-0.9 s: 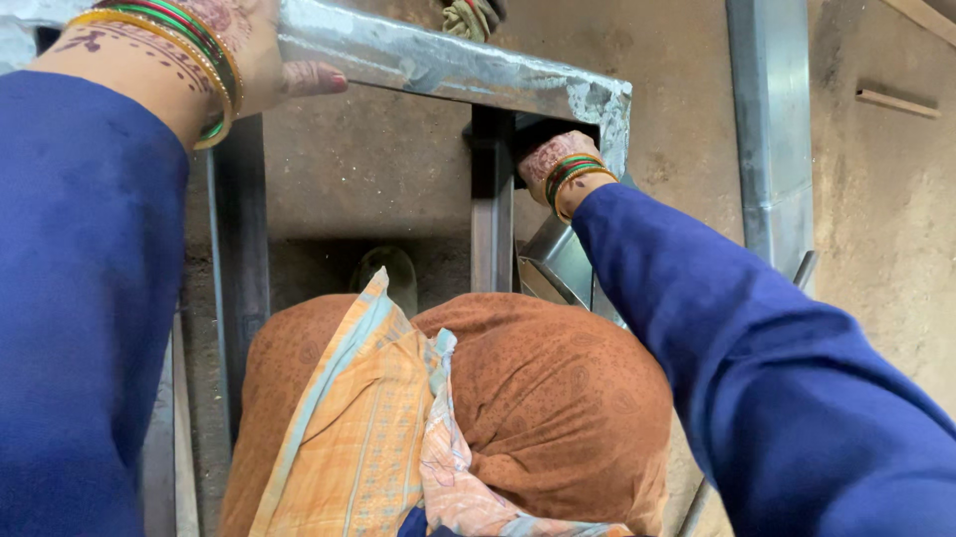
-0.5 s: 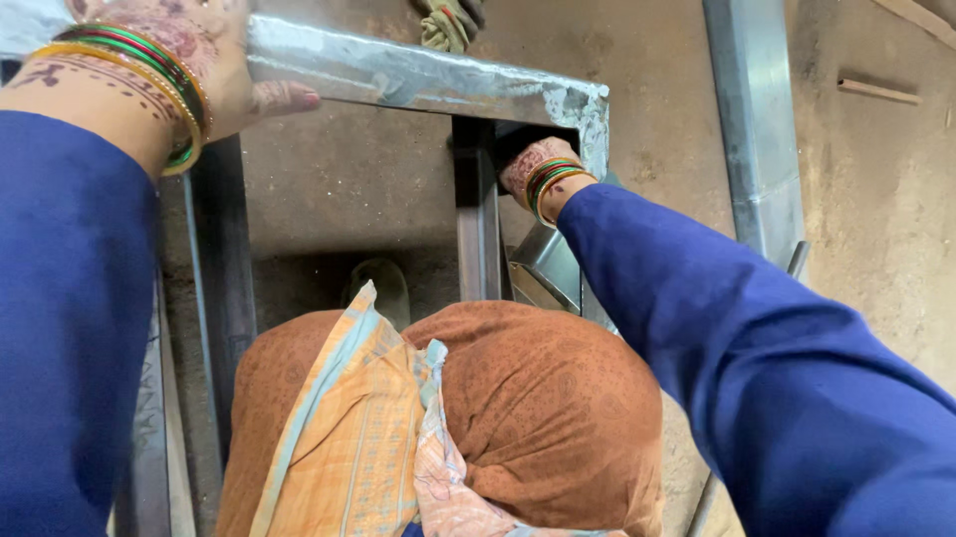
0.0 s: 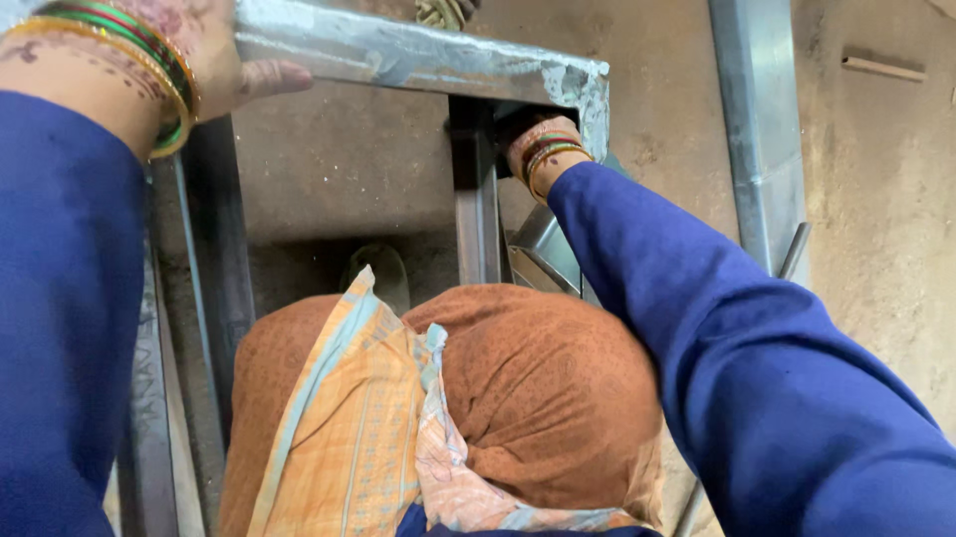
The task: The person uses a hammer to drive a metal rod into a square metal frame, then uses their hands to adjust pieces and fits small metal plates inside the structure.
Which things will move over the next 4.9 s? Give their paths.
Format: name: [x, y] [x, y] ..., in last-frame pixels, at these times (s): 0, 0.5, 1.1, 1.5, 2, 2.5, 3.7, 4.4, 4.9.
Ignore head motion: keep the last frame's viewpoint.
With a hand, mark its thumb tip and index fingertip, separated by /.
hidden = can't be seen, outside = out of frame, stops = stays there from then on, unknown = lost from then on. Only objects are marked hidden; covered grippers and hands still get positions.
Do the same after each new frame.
left hand: [302, 85]/[209, 12] [308, 85]/[221, 0] [313, 81]/outside [309, 71]/outside [311, 79]/outside [305, 71]/outside [271, 51]/outside [282, 75]/outside [280, 74]/outside
right hand: [515, 144]/[511, 139] [520, 153]/[524, 153] [493, 239]/[500, 237] [478, 252]/[488, 248] [496, 224]/[494, 232] [493, 221]/[491, 218] [505, 200]/[509, 196] [494, 239]/[493, 238] [496, 236]/[504, 225]

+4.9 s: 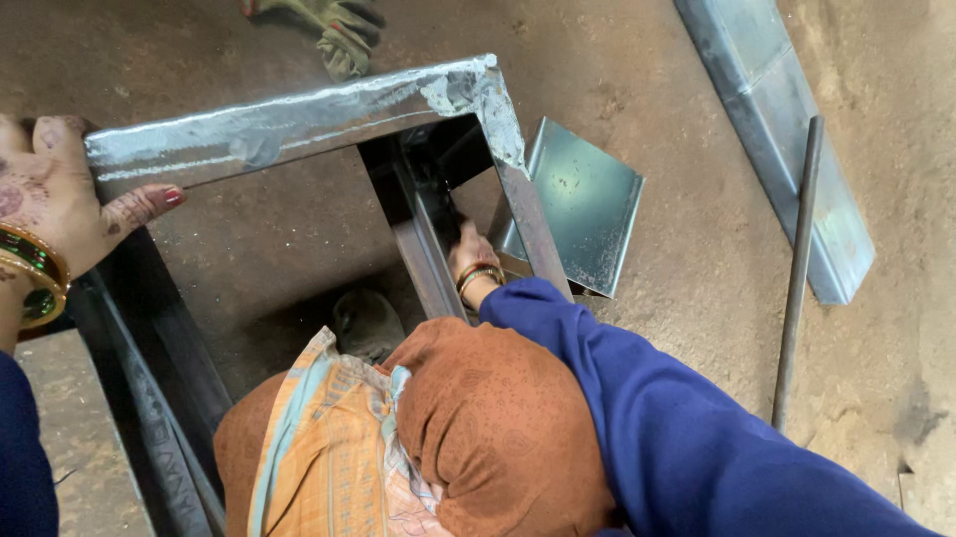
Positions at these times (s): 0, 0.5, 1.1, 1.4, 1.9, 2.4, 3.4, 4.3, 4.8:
small metal plate: hidden hidden hidden hidden hidden hidden hidden [459, 236] [521, 235]
left hand: [174, 206]/[63, 134] [162, 187]/[78, 136] [172, 195]/[60, 125] [164, 192]/[56, 132] [174, 198]/[56, 133] [185, 186]/[65, 122] [190, 194]/[73, 130] [170, 189]/[62, 120] [510, 271]/[545, 214]
right hand: [458, 246]/[465, 232] [454, 223]/[464, 207] [464, 254]/[454, 239] [466, 257]/[456, 255] [459, 234]/[463, 244] [464, 236]/[462, 235] [469, 239]/[462, 239] [462, 238]/[451, 227] [516, 284]/[520, 215]

